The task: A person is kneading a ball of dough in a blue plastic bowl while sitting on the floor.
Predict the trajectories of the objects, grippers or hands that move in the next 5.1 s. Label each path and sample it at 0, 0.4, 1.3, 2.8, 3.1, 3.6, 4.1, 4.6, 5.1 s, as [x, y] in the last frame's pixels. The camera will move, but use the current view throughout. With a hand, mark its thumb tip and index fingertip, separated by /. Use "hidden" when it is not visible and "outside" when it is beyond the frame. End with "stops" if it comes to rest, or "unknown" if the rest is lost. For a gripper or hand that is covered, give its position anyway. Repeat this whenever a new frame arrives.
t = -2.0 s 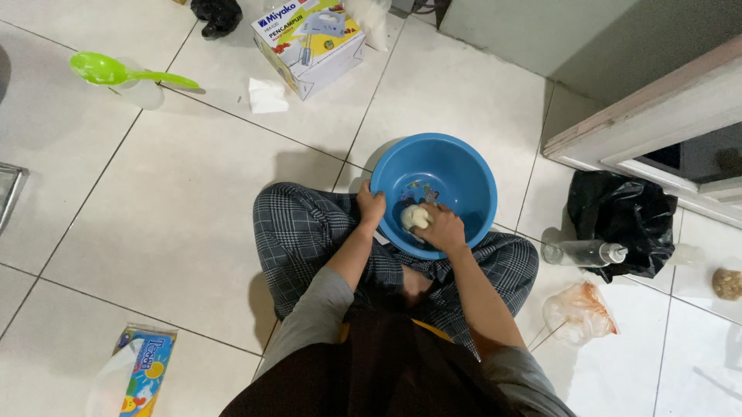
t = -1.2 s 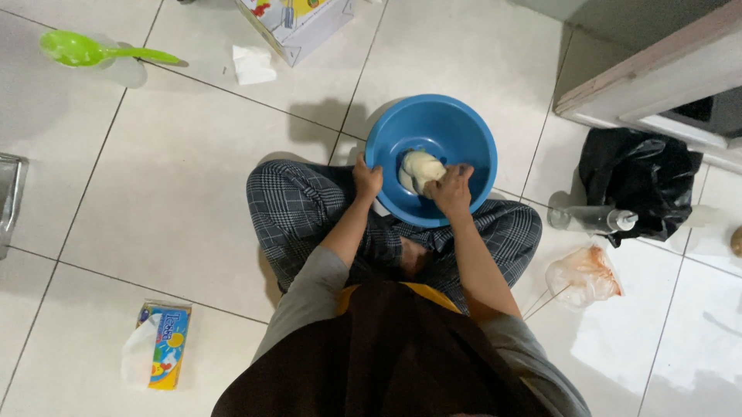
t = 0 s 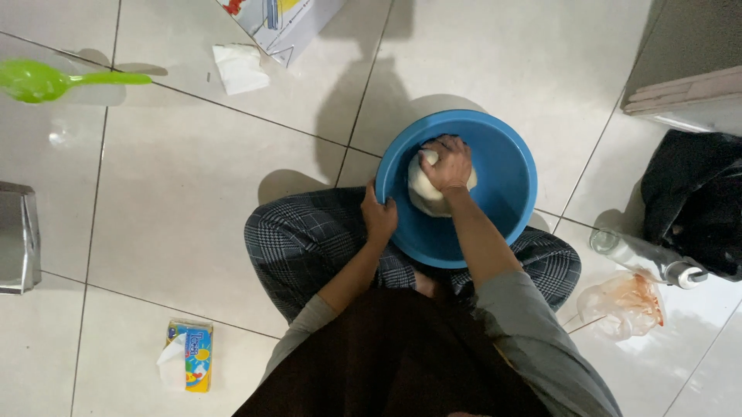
ball of pale dough: [438, 185] [437, 188] [451, 173] [447, 178] [443, 176] [448, 198] [463, 157] [454, 167] [449, 163]
blue plastic bowl: [456, 188] [455, 186] [450, 159] [457, 182] [455, 178] [463, 164] [463, 157] stops
left hand: [389, 198]/[377, 178] [391, 189]/[379, 172] [385, 168]/[371, 147] [393, 169]/[386, 165] [393, 167]/[383, 159] [396, 159]/[385, 128] [398, 155]/[394, 120] stops
right hand: [416, 153]/[424, 149] [413, 161]/[431, 153] [463, 175]/[499, 151] [426, 144]/[438, 142] [423, 144]/[434, 141] [445, 206]/[453, 189] [473, 170]/[492, 161] [472, 193]/[477, 179] [422, 137]/[433, 137]

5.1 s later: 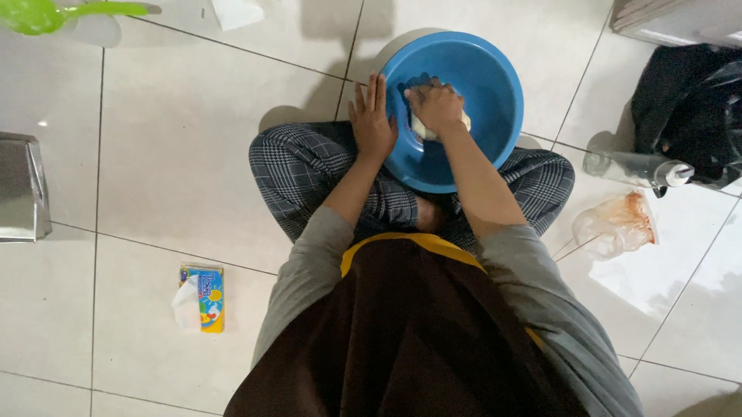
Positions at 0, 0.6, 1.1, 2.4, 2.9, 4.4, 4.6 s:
ball of pale dough: [437, 119] [440, 142] [432, 119] [436, 150] [453, 136] [419, 127] [420, 120]
blue plastic bowl: [449, 111] [453, 115] [450, 113] [442, 126] [440, 124] [440, 114] [441, 110]
left hand: [390, 114]/[381, 76] [397, 123]/[387, 83] [390, 127]/[382, 85] [376, 128]/[370, 96] [373, 127]/[374, 95] [379, 124]/[369, 94] [379, 124]/[369, 93]
right hand: [408, 92]/[420, 93] [400, 145]/[410, 136] [398, 89]/[409, 91] [415, 169]/[423, 149] [472, 130]/[512, 103] [394, 119]/[400, 110] [394, 105]/[404, 98]

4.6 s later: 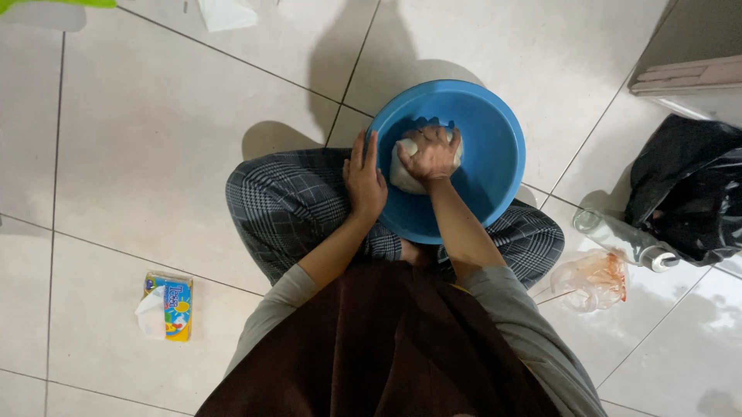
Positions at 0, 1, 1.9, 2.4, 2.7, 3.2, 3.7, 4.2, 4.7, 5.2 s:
ball of pale dough: [422, 162] [422, 176] [423, 201] [413, 198] [407, 193] [407, 186] [420, 179] [417, 187] [418, 202] [427, 205]
blue plastic bowl: [446, 161] [440, 174] [432, 179] stops
left hand: [380, 163]/[374, 133] [370, 170]/[379, 142] [367, 176]/[358, 143] [366, 180]/[359, 145] [369, 179]/[356, 146] [374, 179]/[355, 153] [372, 180]/[358, 151] [370, 174]/[357, 148] [372, 171]/[359, 147] [369, 177]/[356, 147]
right hand: [397, 143]/[408, 136] [405, 182]/[418, 155] [446, 207]/[457, 200] [406, 168]/[423, 151] [387, 194]/[404, 170] [390, 191]/[403, 160] [409, 167]/[418, 143] [403, 177]/[416, 157] [402, 210]/[413, 181] [435, 196]/[445, 184]

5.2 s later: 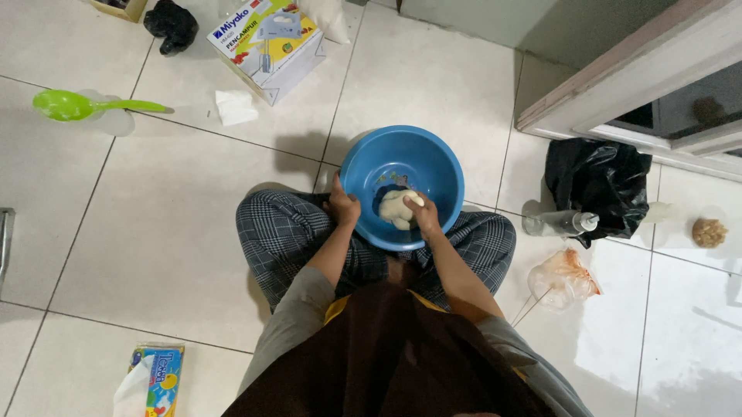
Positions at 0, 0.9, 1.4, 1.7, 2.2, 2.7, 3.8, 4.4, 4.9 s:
ball of pale dough: [400, 208] [399, 193] [399, 207] [396, 216] [396, 197] [398, 189] [392, 208] [401, 192] [390, 188]
right hand: [404, 196]/[410, 191] [410, 194]/[425, 186] [391, 188]/[403, 189] [367, 219]/[374, 197] [371, 185]/[378, 181] [375, 165]/[380, 170] [386, 219]/[390, 202] [410, 187]/[432, 187] [391, 194]/[408, 193]

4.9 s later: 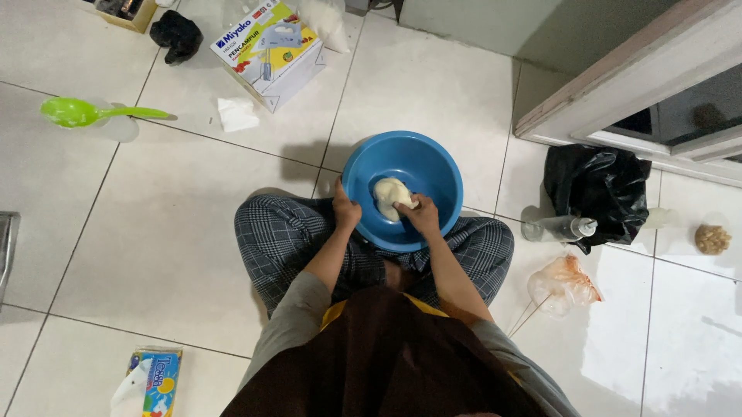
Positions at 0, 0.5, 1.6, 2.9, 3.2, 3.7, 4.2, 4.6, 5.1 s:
ball of pale dough: [393, 198] [397, 202] [397, 202] [398, 211] [401, 222] [397, 220] [407, 183] [397, 209] [388, 219]
left hand: [352, 200]/[337, 175] [353, 201]/[337, 176] [358, 208]/[342, 186] [359, 203]/[343, 178] [357, 201]/[340, 177] [359, 202]/[340, 178] [359, 205]/[340, 182] [359, 209]/[337, 189] [358, 209]/[339, 191]
right hand: [395, 204]/[411, 204] [394, 186]/[390, 167] [364, 196]/[376, 187] [388, 209]/[403, 218] [405, 229]/[405, 202] [387, 225]/[401, 205] [416, 184]/[426, 180] [419, 204]/[420, 202] [392, 179]/[396, 195]

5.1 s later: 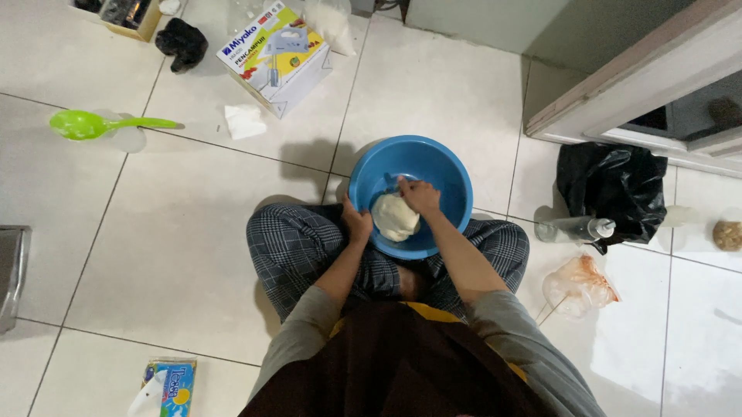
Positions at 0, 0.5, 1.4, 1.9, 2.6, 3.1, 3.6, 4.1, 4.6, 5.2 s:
ball of pale dough: [395, 217] [387, 222] [396, 198] [397, 200] [398, 227] [401, 208] [402, 207] [398, 210] [418, 211] [406, 221]
left hand: [365, 208]/[346, 190] [366, 166]/[351, 171] [368, 167]/[352, 167] [366, 173]/[353, 166] [381, 159]/[361, 159] [381, 153]/[365, 160] [376, 167]/[364, 156] [372, 168]/[359, 154] [365, 171]/[353, 158] [364, 175]/[352, 166]
right hand: [397, 176]/[403, 192] [380, 236]/[380, 210] [381, 179]/[391, 172] [386, 181]/[393, 177] [384, 242]/[399, 219] [379, 195]/[394, 188] [382, 180]/[393, 181] [413, 215]/[415, 194] [419, 209]/[417, 196] [375, 235]/[384, 216]

